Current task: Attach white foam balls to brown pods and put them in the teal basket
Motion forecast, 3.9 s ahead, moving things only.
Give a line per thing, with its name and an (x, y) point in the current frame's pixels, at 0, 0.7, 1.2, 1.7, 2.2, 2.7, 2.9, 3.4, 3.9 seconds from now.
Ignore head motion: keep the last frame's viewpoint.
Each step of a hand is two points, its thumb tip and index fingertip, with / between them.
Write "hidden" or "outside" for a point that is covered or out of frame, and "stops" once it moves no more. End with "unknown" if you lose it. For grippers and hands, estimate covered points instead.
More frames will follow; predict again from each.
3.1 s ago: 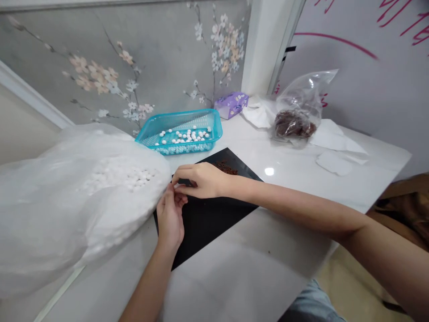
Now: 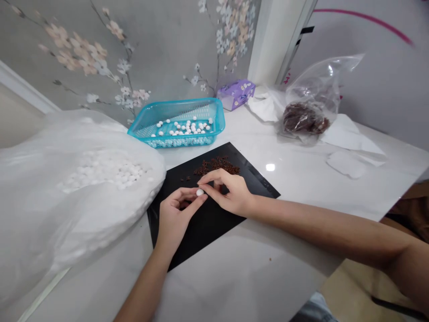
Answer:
right hand: (205, 187)/(203, 185) (203, 190)/(201, 187) (203, 192)/(202, 190) (202, 193)/(202, 191) (207, 193)/(201, 191) (207, 192)/(201, 191) (206, 192)/(201, 192) (208, 187)/(204, 182) (202, 199)/(194, 187)

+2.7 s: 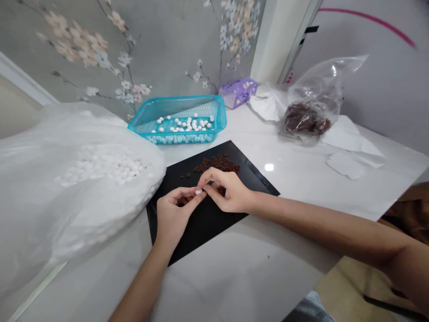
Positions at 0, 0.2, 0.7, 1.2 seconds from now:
right hand: (207, 189)/(201, 188) (206, 189)/(201, 188) (208, 184)/(204, 179) (202, 196)/(194, 183)

